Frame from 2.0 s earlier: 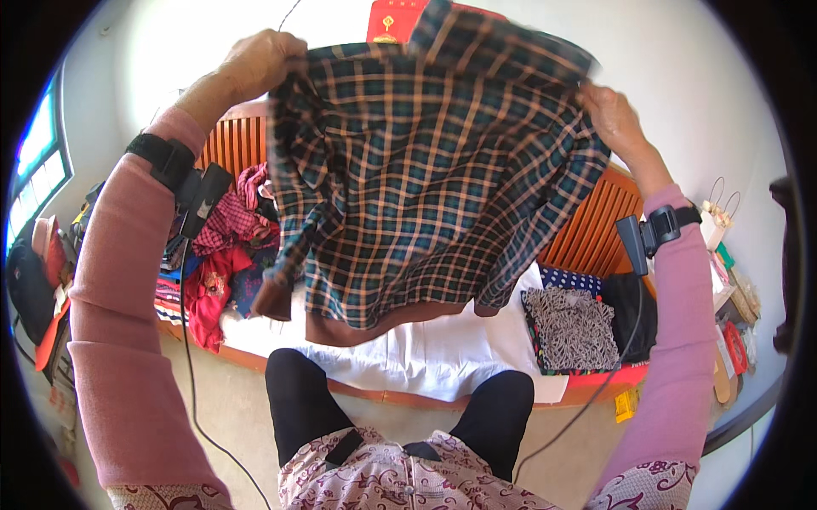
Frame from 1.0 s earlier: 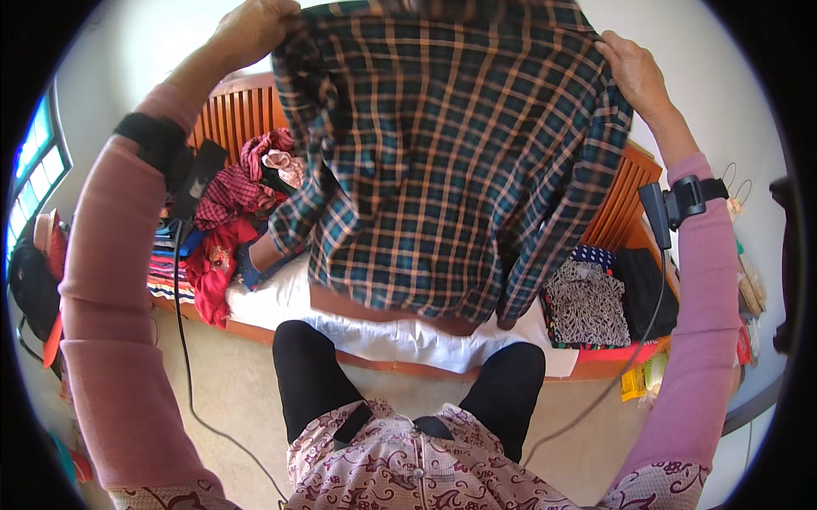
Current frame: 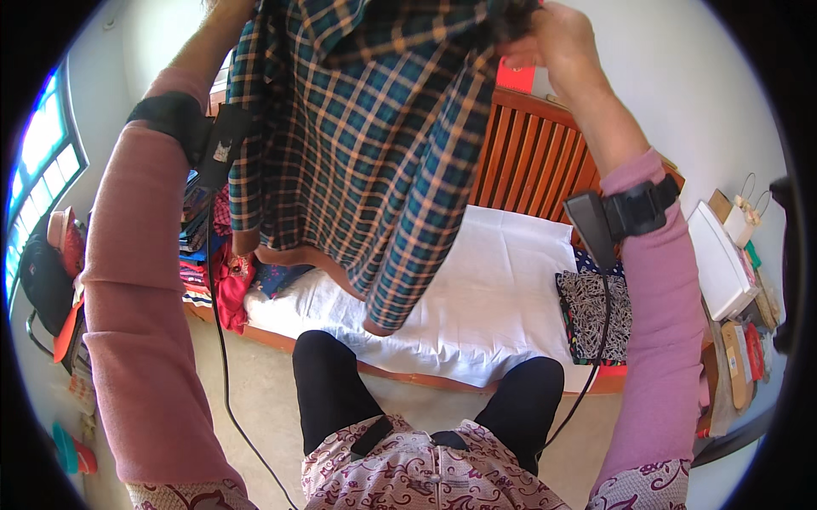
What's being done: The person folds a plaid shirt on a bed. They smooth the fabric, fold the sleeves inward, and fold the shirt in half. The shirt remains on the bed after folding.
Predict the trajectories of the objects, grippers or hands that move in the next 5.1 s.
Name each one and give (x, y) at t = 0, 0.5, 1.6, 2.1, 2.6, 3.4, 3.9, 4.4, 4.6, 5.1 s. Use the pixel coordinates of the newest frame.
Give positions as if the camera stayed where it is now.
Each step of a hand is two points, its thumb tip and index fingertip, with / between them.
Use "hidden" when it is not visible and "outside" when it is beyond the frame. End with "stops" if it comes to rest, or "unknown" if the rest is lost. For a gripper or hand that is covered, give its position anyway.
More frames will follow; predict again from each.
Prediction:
green plaid shirt with brown cuffs: (364, 147) (382, 148) (417, 206) (388, 209) (359, 203) (358, 213) stops
blue floral garment: (278, 277) (278, 277) (278, 277) (278, 277) (278, 277) (268, 241) (176, 167) (173, 193) stops
plain red garment: hidden hidden hidden hidden hidden hidden (169, 185) (169, 185) (169, 185) (232, 179)
left hand: outside (306, 12)/(315, 8) (444, 124)/(437, 104) (309, 243)/(310, 215) (276, 267)/(264, 262) (210, 240)/(205, 233) (148, 155)/(136, 143) (212, 218)/(213, 202) (258, 235)/(269, 209) (258, 200)/(258, 188)
right hand: (530, 10)/(506, 13) (525, 82)/(511, 99) (519, 236)/(528, 241) (543, 204)/(549, 226) (424, 240)/(422, 224) (399, 267)/(389, 246) stops

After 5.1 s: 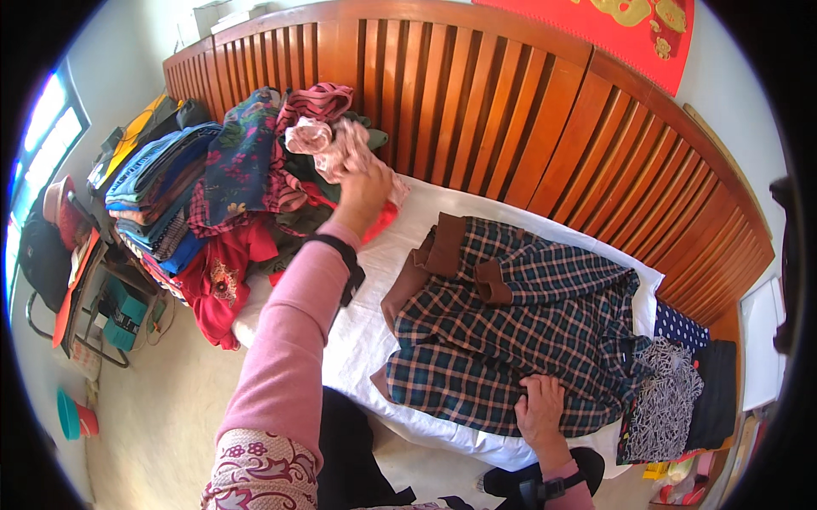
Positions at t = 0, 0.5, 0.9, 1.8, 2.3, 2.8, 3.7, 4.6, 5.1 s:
pale pink patterned garment: (342, 153) (356, 164) (332, 147) (346, 146) stops
dark green garment: (319, 178) (318, 174) (293, 150) (326, 176) stops
plain red garment: (380, 223) (379, 226) (355, 208) (349, 197) (339, 210) stops
left hand: (372, 188)/(377, 170) (362, 213)/(366, 192) (332, 190)/(332, 176) (328, 223)/(342, 207) (332, 276)/(329, 263) (402, 300)/(397, 303) (395, 324)/(369, 308) (387, 275)/(379, 276) (373, 302)/(362, 292)
right hand: (522, 399)/(525, 384) (529, 396)/(527, 385) (530, 397)/(529, 387) (531, 394)/(529, 385) (520, 400)/(524, 382) (477, 400)/(481, 385) (506, 354)/(504, 352) (559, 396)/(574, 366) (547, 421)/(549, 387)

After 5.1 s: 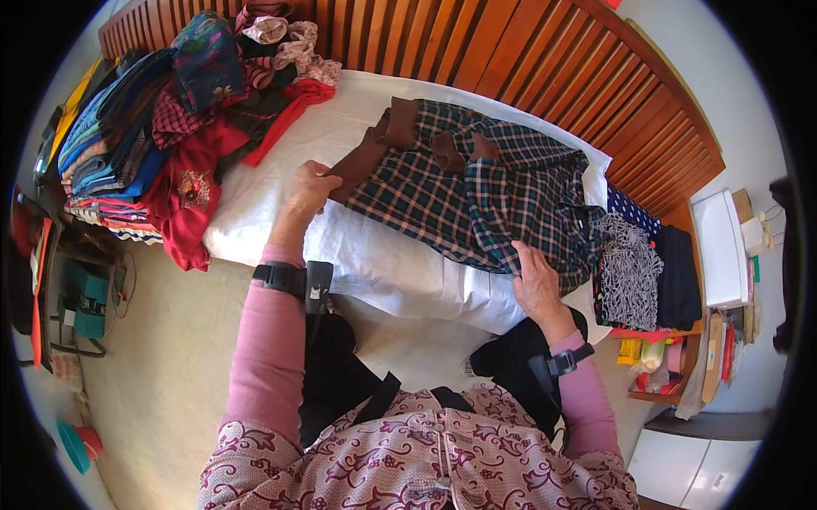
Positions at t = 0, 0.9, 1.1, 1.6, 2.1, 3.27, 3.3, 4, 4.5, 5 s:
green plaid shirt with brown cuffs: (475, 194) (467, 206) (469, 200) (469, 196) (463, 197) (466, 203) (468, 203) (455, 206) stops
left hand: (339, 178)/(326, 174) (322, 193)/(315, 191) (324, 170)/(316, 173) (327, 151)/(322, 156) (328, 181)/(321, 173) (318, 178)/(299, 178) (315, 179)/(296, 180) (368, 172)/(363, 157) (375, 164)/(366, 140) (374, 165)/(358, 140)
right hand: (521, 276)/(518, 239) (435, 273)/(433, 258) (431, 242)/(438, 243) (444, 230)/(439, 228) (402, 287)/(393, 245) (573, 272)/(577, 269) (574, 275)/(578, 272) (568, 241)/(567, 235) (496, 166)/(487, 153) (538, 96)/(540, 95)

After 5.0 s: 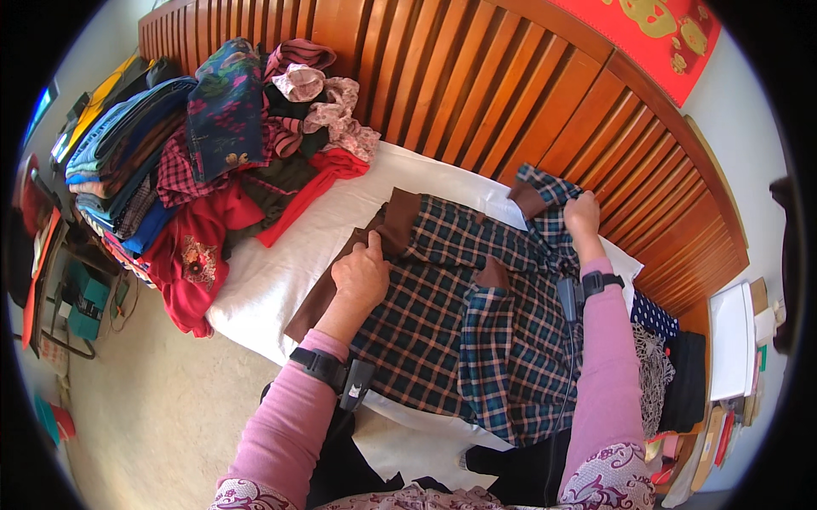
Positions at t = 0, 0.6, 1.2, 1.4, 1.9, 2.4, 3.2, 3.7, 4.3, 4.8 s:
green plaid shirt with brown cuffs: (466, 312) (449, 309) (449, 301) (446, 302) (448, 299) (457, 308) (474, 302) (472, 321) (464, 312) (470, 312)
left hand: (385, 266)/(371, 236) (386, 271)/(373, 236) (390, 267)/(362, 229) (370, 249)/(349, 226) (365, 257)/(353, 248) (359, 253)/(339, 236) (331, 263)/(331, 258) (319, 256)/(314, 255) (329, 252)/(325, 240) (336, 245)/(340, 223)
right hand: (573, 198)/(575, 195) (414, 227)/(405, 217) (442, 167)/(446, 159) (435, 176)/(441, 162) (444, 193)/(456, 185) (494, 277)/(512, 250) (560, 362)/(563, 355) (513, 411)/(516, 407) (524, 328)/(528, 312) (531, 315)/(536, 315)

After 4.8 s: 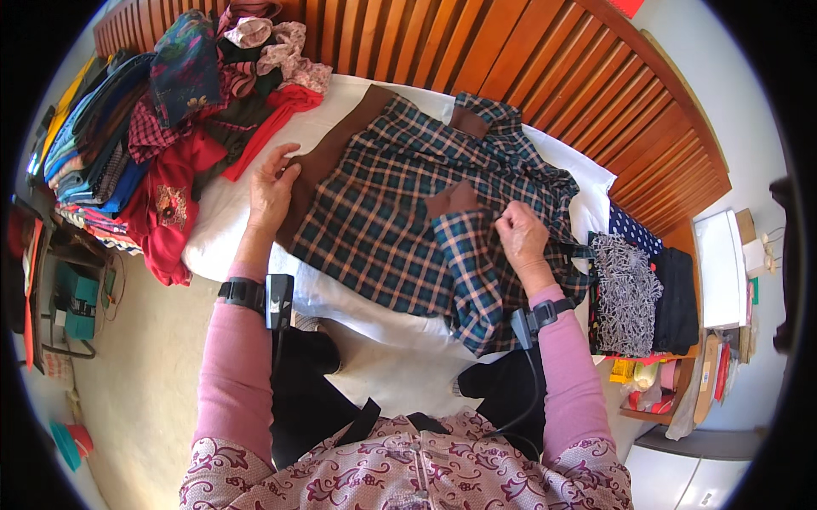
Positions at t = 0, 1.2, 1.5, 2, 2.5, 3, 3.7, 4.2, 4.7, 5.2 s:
green plaid shirt with brown cuffs: (434, 217) (434, 213) (435, 216) (436, 205) (427, 209) (419, 210) (408, 208) (407, 206) (417, 211) (379, 203)
left hand: (297, 170)/(299, 149) (315, 163)/(304, 165) (312, 189)/(298, 187) (306, 197)/(286, 195) (321, 209)/(286, 202) (318, 212)/(287, 209) (316, 212)/(288, 217) (318, 211)/(288, 216) (312, 206)/(294, 207) (254, 231)/(245, 235)
right hand: (501, 220)/(505, 219) (451, 278)/(454, 272) (431, 300)/(440, 292) (417, 231)/(403, 214) (413, 151)/(414, 145) (411, 120)/(423, 106) (378, 112)/(371, 97) (398, 77)/(398, 79) (392, 108)/(395, 92) (354, 113)/(342, 90)

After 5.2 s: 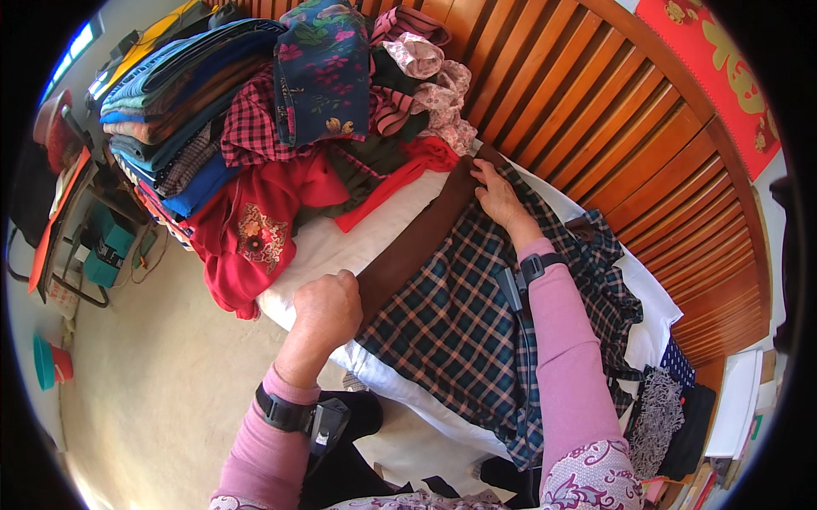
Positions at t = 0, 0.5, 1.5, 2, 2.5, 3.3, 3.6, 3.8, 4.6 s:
green plaid shirt with brown cuffs: (492, 306) (497, 307) (534, 327) (538, 328) (540, 328) (541, 334) stops
left hand: (352, 294)/(339, 293) (407, 300)/(411, 275) (425, 276)/(411, 232) (416, 272)/(403, 229) (464, 334)/(451, 287) (461, 338)/(453, 291) (465, 339)/(455, 293) (466, 338)/(457, 292) (470, 340)/(462, 294)
right hand: (483, 190)/(477, 158) (455, 223)/(461, 192) (602, 379)/(605, 365) (599, 394)/(607, 378) (603, 378)/(613, 377) (600, 381)/(608, 366) (570, 393)/(573, 375) (589, 383)/(598, 367) (567, 392)/(568, 379)

